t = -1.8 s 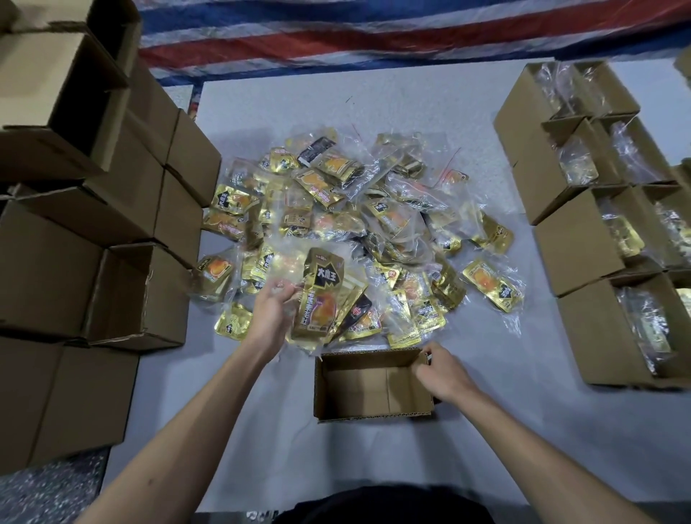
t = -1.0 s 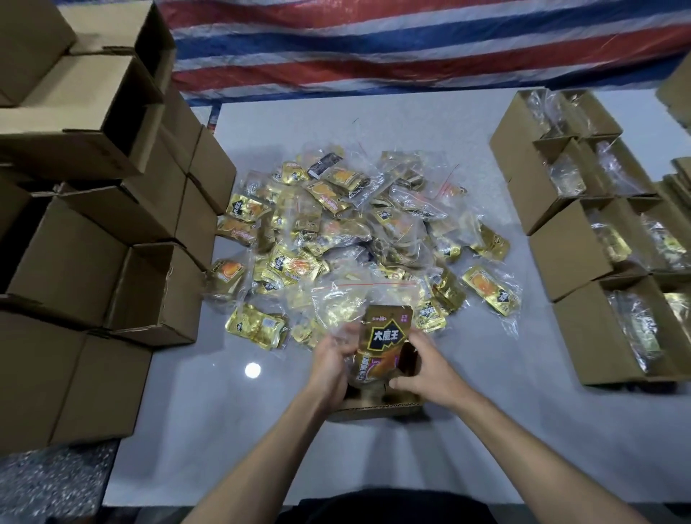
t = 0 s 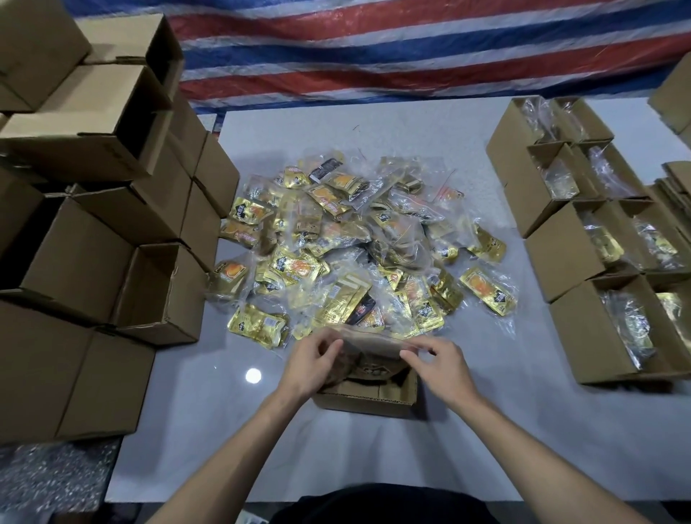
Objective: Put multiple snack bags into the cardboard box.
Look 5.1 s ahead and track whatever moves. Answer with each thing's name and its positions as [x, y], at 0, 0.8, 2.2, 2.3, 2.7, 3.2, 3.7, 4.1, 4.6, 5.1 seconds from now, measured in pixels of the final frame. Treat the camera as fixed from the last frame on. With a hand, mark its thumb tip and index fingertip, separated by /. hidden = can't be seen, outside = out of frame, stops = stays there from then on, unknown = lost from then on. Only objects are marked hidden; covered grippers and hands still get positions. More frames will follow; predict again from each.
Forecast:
small open cardboard box: [367, 389] [367, 389] [371, 372] [371, 372] [370, 366] [380, 369] [380, 372] [380, 374] [381, 378] [381, 372]
clear bag of gold snack packets: [370, 358] [371, 365] [372, 369] [370, 373] [366, 374] [376, 381] [376, 383] [375, 384] [376, 388] [377, 378]
clear bag of gold and black snack packets: [345, 301] [345, 301] [345, 301] [345, 301] [345, 301] [353, 289] [350, 294] [348, 318] [364, 323] [370, 301]
left hand: [341, 341]/[344, 344] [326, 349]/[352, 338] [352, 352]/[339, 367] [354, 338]/[345, 358] [315, 321]/[315, 326] [344, 319]/[337, 329] [323, 339]/[323, 328] [334, 317]/[310, 288] [373, 323]/[366, 323] [344, 287]/[336, 297]
right hand: [402, 352]/[400, 347] [404, 357]/[393, 354] [392, 370]/[412, 333] [392, 367]/[408, 337] [411, 372]/[400, 349] [417, 370]/[404, 353] [417, 372]/[405, 353] [416, 371]/[405, 354] [414, 373]/[405, 359] [408, 349]/[402, 340]

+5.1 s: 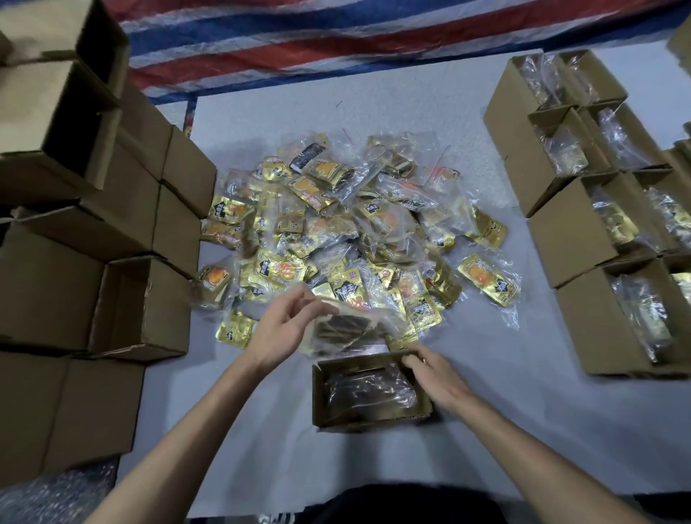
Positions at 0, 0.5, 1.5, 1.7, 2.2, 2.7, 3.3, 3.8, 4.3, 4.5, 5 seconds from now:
small open cardboard box: [370, 391] [371, 400] [375, 419] [376, 420] [374, 419] [374, 419] [372, 411] [369, 408] stops
clear bag of gold and black snack packets: [348, 327] [345, 313] [381, 399] [384, 393] [382, 394] [373, 399] [377, 409] [371, 404] [369, 406] [371, 406] [376, 411]
left hand: [324, 302]/[315, 314] [302, 280]/[308, 284] [353, 362]/[358, 369] [356, 371]/[358, 377] [353, 376]/[357, 383] [338, 384]/[351, 391] [337, 412]/[345, 393] [368, 410]/[357, 416] [373, 409]/[361, 408] [365, 403]/[355, 406] [374, 434]/[359, 408]
right hand: [401, 358]/[396, 346] [395, 383]/[400, 359] [423, 371]/[409, 369] [415, 374]/[406, 370] [420, 376]/[412, 363] [410, 376]/[409, 385] [407, 402]/[405, 393] [402, 397]/[397, 387] [394, 403]/[392, 407] [389, 403]/[388, 406] [379, 446]/[379, 402]

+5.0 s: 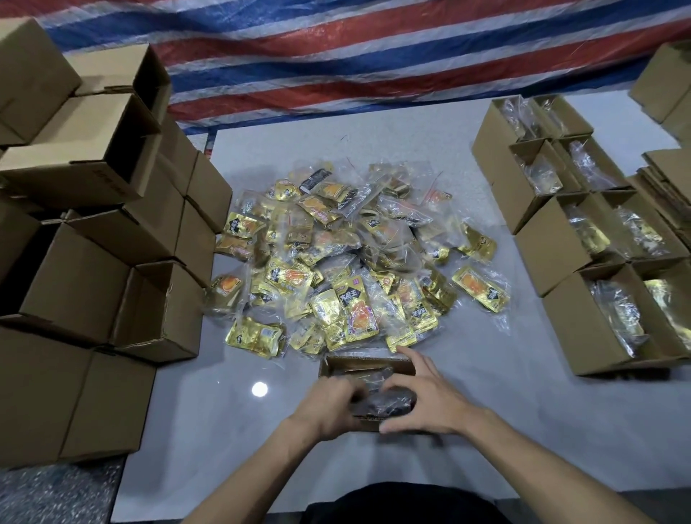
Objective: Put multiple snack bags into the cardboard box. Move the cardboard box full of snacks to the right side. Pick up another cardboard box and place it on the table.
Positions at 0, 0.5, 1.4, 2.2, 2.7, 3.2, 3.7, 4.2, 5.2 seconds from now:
small open cardboard box: [369, 394] [384, 395] [436, 420] [568, 360] [576, 345] [567, 330] [550, 323] stops
clear bag of gold and black snack packets: [378, 395] [384, 393] [435, 423] [575, 356] [578, 343] [568, 327] [568, 318] stops
small open cardboard box: [158, 311] [158, 311] [158, 311] [158, 311] [158, 311] [158, 311] [158, 311] [158, 311] [158, 356]
left hand: [376, 419]/[362, 398] [360, 419]/[361, 346] [398, 428]/[411, 407] [453, 383]/[448, 376] [462, 390]/[459, 390] [469, 380]/[462, 383] [443, 348]/[432, 360] [222, 360]/[234, 354] [194, 385]/[198, 396]
right hand: [381, 426]/[380, 390] [407, 428]/[402, 387] [447, 467]/[454, 430] [553, 390]/[583, 388] [595, 384]/[613, 409] [591, 365]/[578, 381] [538, 350]/[526, 377] [341, 332]/[340, 345] [315, 364]/[309, 368]

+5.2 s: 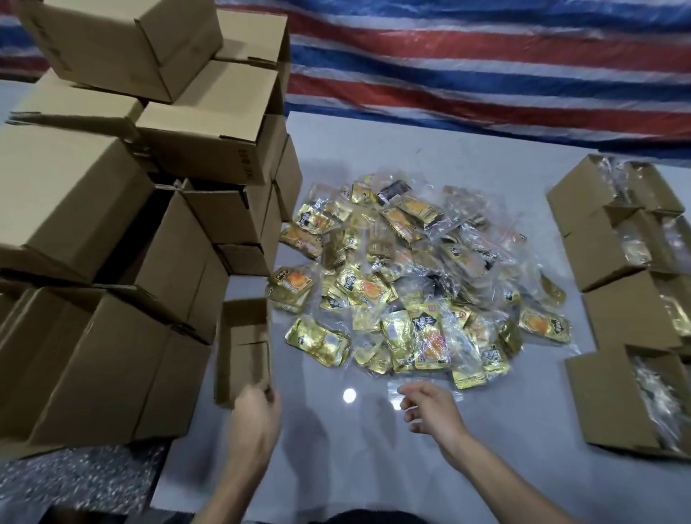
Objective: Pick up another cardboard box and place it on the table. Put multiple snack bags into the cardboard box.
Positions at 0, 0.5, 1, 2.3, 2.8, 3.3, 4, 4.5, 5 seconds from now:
small open cardboard box: [244, 351] [337, 424] [422, 433] [405, 423] [406, 423] [406, 418] [426, 429] [400, 412] [400, 417]
clear bag of gold snack packets: [317, 339] [317, 339] [317, 339] [318, 339] [328, 330] [341, 323] [413, 384] [431, 397] [420, 389]
left hand: [275, 388]/[275, 400] [348, 479]/[328, 490] [402, 452]/[381, 448] [359, 339]/[357, 351] [321, 329]/[321, 330] [338, 306]/[331, 307] [431, 361]/[429, 374] [449, 376]/[433, 391] [429, 366]/[418, 377]
right hand: [404, 394]/[397, 396] [420, 403]/[413, 405] [457, 410]/[465, 411] [458, 408]/[452, 404] [458, 410]/[450, 405] [458, 412]/[449, 409] [454, 419]/[447, 411] [443, 442]/[439, 424] [448, 457]/[440, 428]

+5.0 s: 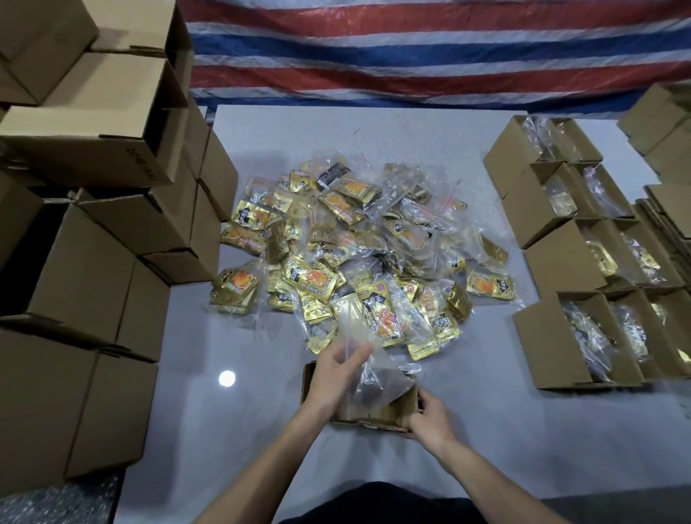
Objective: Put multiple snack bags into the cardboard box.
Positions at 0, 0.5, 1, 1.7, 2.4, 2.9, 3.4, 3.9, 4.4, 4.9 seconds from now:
small open cardboard box: [362, 398] [366, 396] [354, 392] [352, 395] [352, 402] [353, 395] [369, 393] [391, 385] [395, 387] [386, 386]
clear bag of gold snack packets: [367, 367] [356, 369] [363, 390] [362, 389] [354, 400] [359, 396] [378, 396] [382, 386] [395, 386] [390, 385]
clear bag of gold and orange snack packets: [376, 311] [376, 311] [376, 311] [376, 311] [376, 311] [376, 311] [376, 311] [371, 299] [365, 305] [362, 315]
left hand: [370, 343]/[362, 357] [347, 353]/[343, 351] [353, 370]/[350, 386] [348, 377]/[354, 393] [318, 388]/[316, 392] [337, 378]/[339, 391] [362, 390]/[355, 386] [398, 308]/[400, 306] [404, 329]/[411, 304] [384, 312]/[391, 311]
right hand: [405, 427]/[395, 401] [401, 423]/[395, 400] [390, 420]/[389, 408] [389, 423]/[391, 392] [384, 405]/[388, 396] [394, 409]/[389, 394] [413, 402]/[401, 397] [435, 388]/[422, 382] [428, 393]/[429, 381] [428, 391]/[429, 381]

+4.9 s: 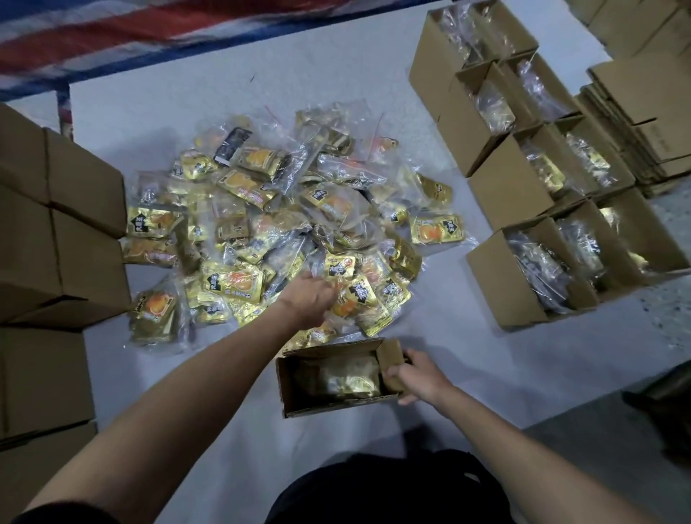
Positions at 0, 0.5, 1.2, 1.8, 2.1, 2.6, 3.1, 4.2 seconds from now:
small open cardboard box: [341, 377] [342, 381] [344, 391] [344, 389] [344, 388] [344, 388] [343, 389] [340, 396]
clear bag of gold snack packets: [343, 377] [339, 382] [337, 391] [335, 390] [335, 391] [340, 394] [338, 392] hidden
clear bag of gold and orange snack packets: [300, 308] [291, 311] [270, 322] [266, 339] [304, 343] [344, 406] [337, 383] [353, 388]
left hand: [320, 302]/[329, 296] [295, 299]/[293, 288] [295, 309]/[253, 314] [284, 313]/[269, 347] [295, 338]/[283, 358] [330, 376]/[364, 367] [337, 368]/[355, 353] [320, 394]/[330, 371]
right hand: [385, 372]/[386, 358] [387, 376]/[387, 363] [388, 390]/[385, 381] [390, 397]/[383, 385] [382, 403]/[385, 382] [388, 395]/[387, 382] [388, 393]/[383, 387] [386, 407]/[383, 399]

